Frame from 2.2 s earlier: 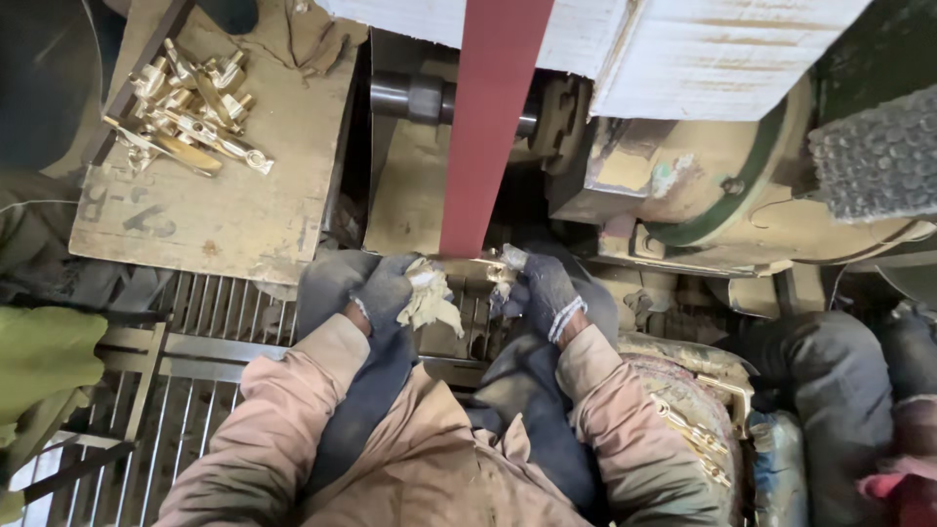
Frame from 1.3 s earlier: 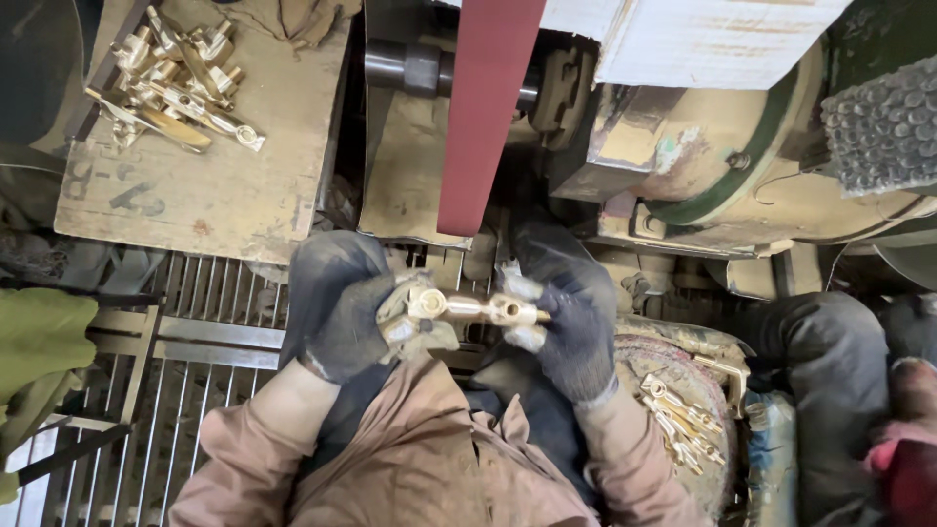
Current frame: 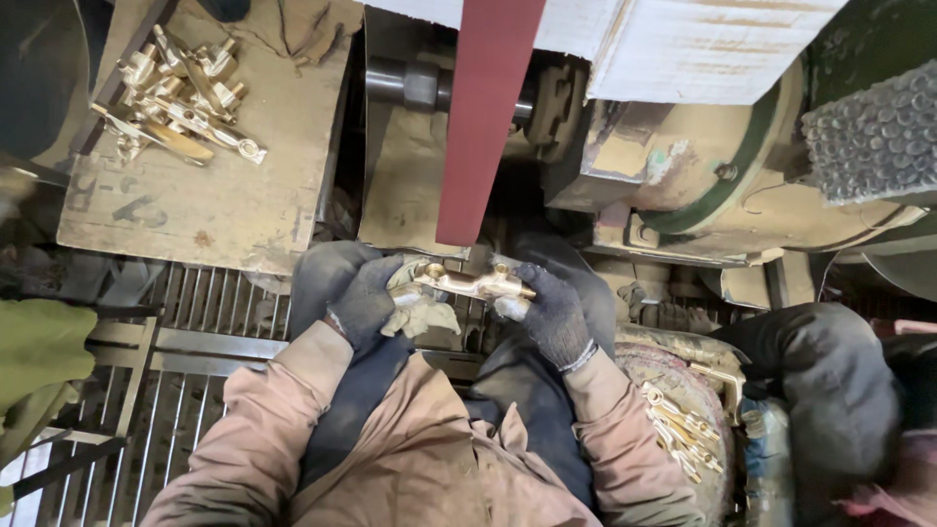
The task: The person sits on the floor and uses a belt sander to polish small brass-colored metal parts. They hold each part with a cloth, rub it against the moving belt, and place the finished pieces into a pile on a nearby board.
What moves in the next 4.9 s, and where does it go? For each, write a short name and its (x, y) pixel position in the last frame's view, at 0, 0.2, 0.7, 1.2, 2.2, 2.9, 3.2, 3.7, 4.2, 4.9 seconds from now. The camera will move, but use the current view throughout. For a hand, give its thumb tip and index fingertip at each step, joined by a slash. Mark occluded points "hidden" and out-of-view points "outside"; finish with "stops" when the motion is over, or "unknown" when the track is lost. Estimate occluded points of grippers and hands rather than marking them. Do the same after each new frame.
crumpled beige cloth: (422, 313) (430, 295) (440, 288) (421, 287) (420, 313) (325, 286) (278, 286) (306, 305) (300, 298) (218, 208)
brass metal part: (471, 284) (479, 271) (480, 262) (464, 256) (459, 322) (613, 367) (680, 435) (660, 440) (660, 440) hidden
left hand: (423, 292)/(432, 271) (434, 273)/(444, 265) (442, 256)/(452, 245) (421, 263)/(434, 249) (424, 305)/(443, 277) (296, 257)/(319, 260) (302, 292)/(294, 274) (325, 325)/(303, 279) (317, 308)/(306, 273) (243, 208)/(215, 177)
right hand: (502, 303)/(504, 272) (508, 289)/(511, 264) (510, 264)/(507, 247) (490, 261)/(489, 239) (480, 369)/(465, 336) (597, 415)/(619, 376) (677, 467)/(696, 444) (679, 498)/(688, 484) (617, 470)/(620, 458) (611, 367)/(616, 350)

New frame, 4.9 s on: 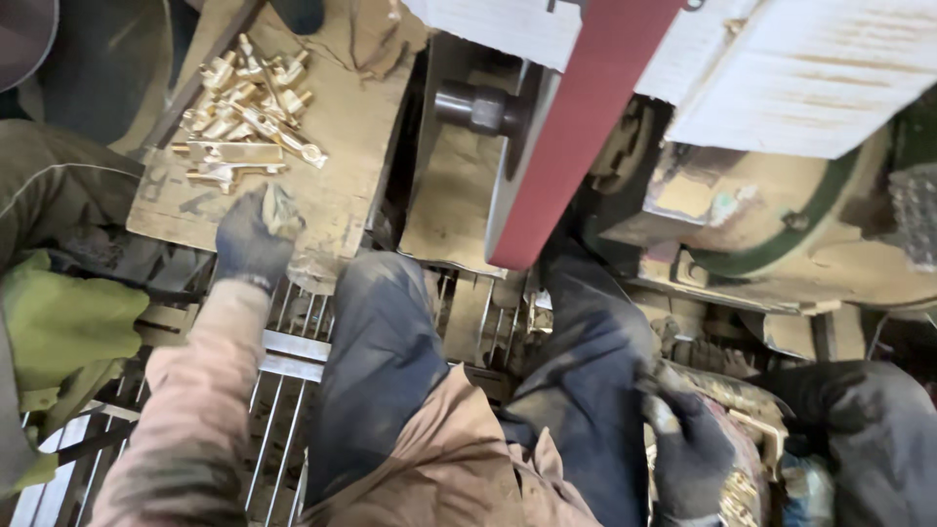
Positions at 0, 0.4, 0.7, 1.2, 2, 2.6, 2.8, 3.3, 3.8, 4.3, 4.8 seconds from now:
crumpled beige cloth: (280, 212) (267, 219) (257, 224) (238, 235) (468, 332) (473, 318) (475, 296) (485, 294) (486, 306) stops
brass metal part: (234, 152) (234, 152) (246, 180) (271, 238) (550, 380) (525, 329) (517, 281) (515, 274) (514, 266) (509, 267) (497, 275)
left hand: (302, 213)/(280, 182) (277, 178)/(281, 153) (278, 180)/(279, 163) (258, 236)/(239, 209) (482, 362)/(493, 326) (487, 341)/(499, 301) (496, 302)/(503, 284) (507, 288)/(507, 268) (507, 293)/(512, 279) (504, 296)/(512, 288) (498, 279)/(509, 283)
right hand: (649, 405)/(655, 388) (594, 348)/(604, 342) (593, 347)/(602, 336) (583, 354)/(590, 340) (539, 384)/(536, 356) (549, 356)/(560, 305) (537, 303)/(555, 274) (536, 285)/(551, 262) (530, 259)/(543, 228) (530, 229)/(528, 208) (528, 227)/(520, 231)

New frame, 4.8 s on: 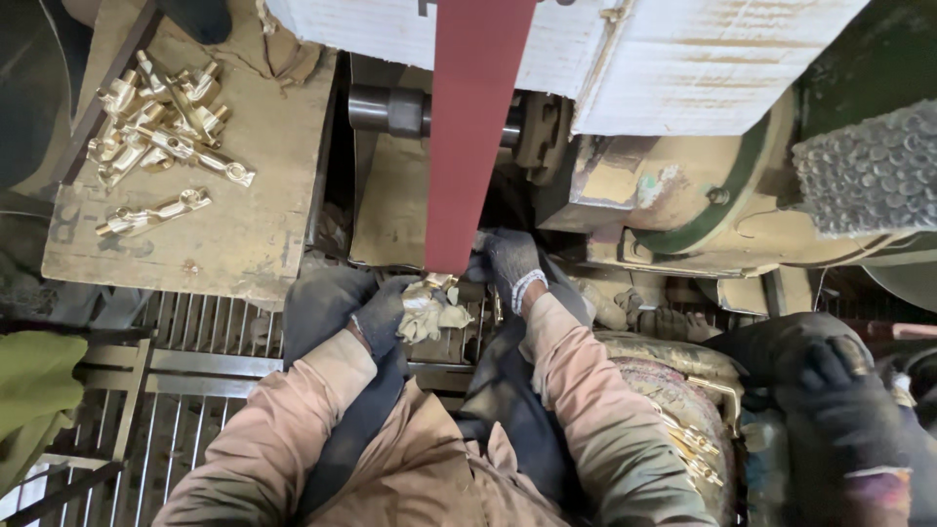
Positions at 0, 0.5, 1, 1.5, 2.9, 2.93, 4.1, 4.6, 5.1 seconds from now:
crumpled beige cloth: (432, 315) (399, 343) (391, 356) (375, 289) (400, 287) (401, 287) (391, 295) (376, 332) (397, 293)
brass metal part: (445, 278) (452, 308) (450, 360) (425, 275) (423, 265) (423, 263) (421, 271) (432, 313) (423, 266)
left hand: (443, 284)/(456, 286) (422, 342)/(429, 314) (405, 372)/(418, 322) (398, 283)/(402, 249) (403, 250)/(410, 235) (406, 251)/(413, 237) (398, 252)/(414, 269) (382, 330)/(394, 288) (409, 265)/(407, 247)
right hand: (468, 227)/(462, 231) (496, 301)/(490, 274) (500, 394)/(497, 339) (473, 294)/(485, 285) (470, 267)/(461, 259) (469, 264)/(461, 260) (462, 282)/(458, 281) (483, 330)/(484, 293) (473, 263)/(460, 265)

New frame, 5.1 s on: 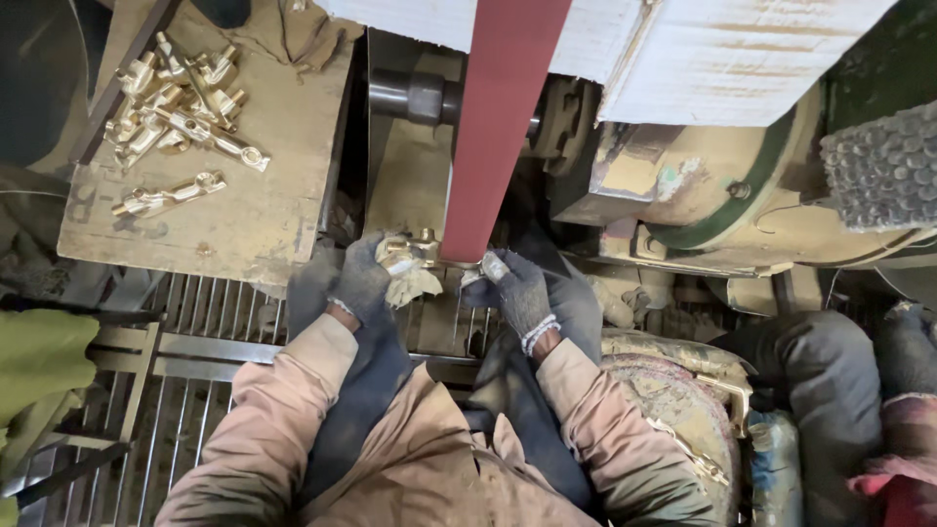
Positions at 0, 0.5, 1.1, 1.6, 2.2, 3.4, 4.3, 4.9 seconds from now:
crumpled beige cloth: (410, 281) (411, 303) (434, 375) (420, 386) (407, 305) (426, 288) (427, 291) (430, 296)
brass metal part: (436, 255) (443, 274) (512, 362) (486, 401) (468, 286) (460, 263) (460, 261) (468, 266)
left hand: (422, 253)/(420, 235) (411, 274)/(418, 258) (444, 393)/(453, 358) (444, 400)/(454, 356) (426, 309)/(430, 279) (438, 243)/(447, 246) (440, 256)/(447, 249) (441, 265)/(443, 268)
right hand: (486, 254)/(473, 255) (492, 269)/(480, 263) (523, 346)/(502, 341) (535, 395)/(496, 383) (498, 307)/(498, 264) (488, 254)/(487, 258) (501, 254)/(492, 250) (505, 248)/(497, 259)

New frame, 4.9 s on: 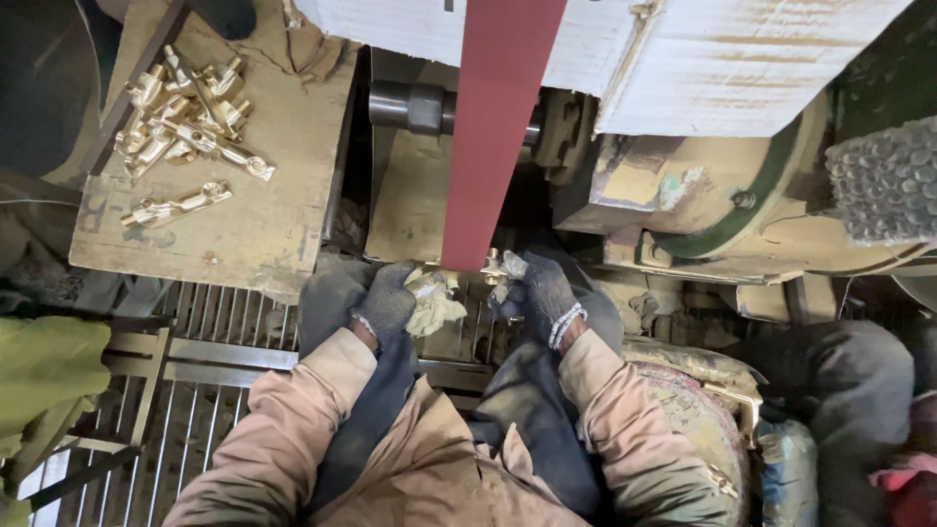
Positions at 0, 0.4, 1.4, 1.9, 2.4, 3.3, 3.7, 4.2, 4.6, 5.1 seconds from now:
crumpled beige cloth: (433, 305) (429, 323) (423, 307) (428, 303) (430, 302) (451, 305) (440, 306) (439, 325) (429, 319) (414, 316)
brass metal part: (471, 274) (473, 281) (472, 276) (464, 272) (468, 271) (492, 280) (488, 287) (538, 350) (679, 480) (681, 477)
left hand: (444, 273)/(446, 276) (441, 293)/(450, 288) (431, 289)/(440, 267) (430, 270)/(445, 261) (435, 269)/(444, 261) (461, 274)/(469, 262) (449, 279)/(456, 268) (451, 319)/(463, 304) (440, 320)/(451, 299) (421, 307)/(427, 286)
right hand: (508, 256)/(500, 267) (518, 275)/(510, 287) (498, 285)/(502, 260) (498, 258)/(492, 267) (506, 266)/(498, 260) (523, 291)/(528, 267) (511, 303)/(508, 283) (571, 389)/(559, 354) (688, 506)/(700, 478) (693, 523)/(705, 507)

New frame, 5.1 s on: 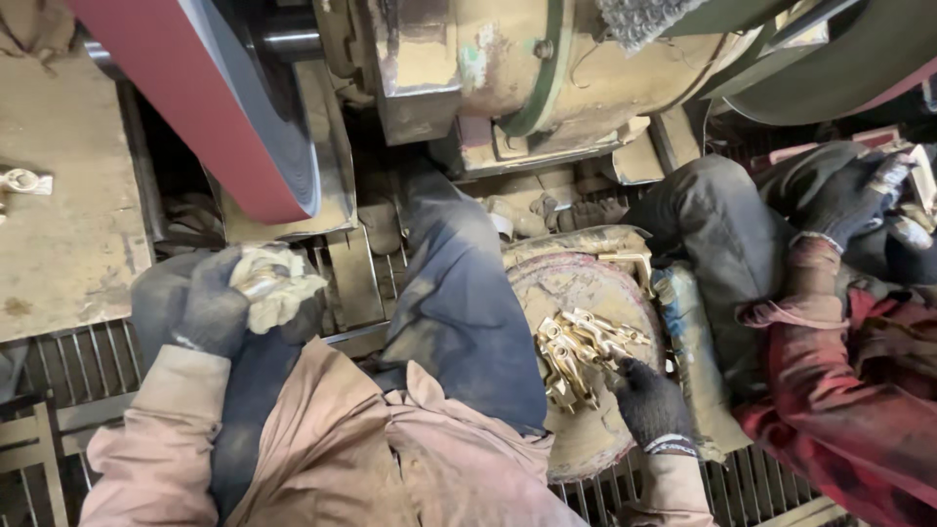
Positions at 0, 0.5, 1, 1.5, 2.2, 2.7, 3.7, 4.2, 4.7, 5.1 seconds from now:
crumpled beige cloth: (275, 287) (39, 329) (120, 351) outside outside (81, 414) (299, 320) (295, 256) (295, 261) (300, 268)
brass metal part: outside outside outside outside (24, 282) (137, 349) (363, 287) (343, 219) (339, 217) (334, 215)
left hand: (280, 274)/(279, 250) (66, 345)/(24, 302) (147, 340)/(96, 319) outside outside (88, 398)/(76, 366) (326, 329)/(312, 284) (322, 247)/(300, 227) (325, 245)/(304, 207) (323, 249)/(320, 237)
right hand: (615, 379)/(622, 362) (500, 274)/(492, 255) (417, 260)/(414, 236) (416, 256)/(413, 232) (417, 254)/(414, 230) (400, 268)/(399, 245) (371, 307)/(358, 246) (353, 227)/(365, 206) (343, 212)/(351, 191) (325, 195)/(318, 153)

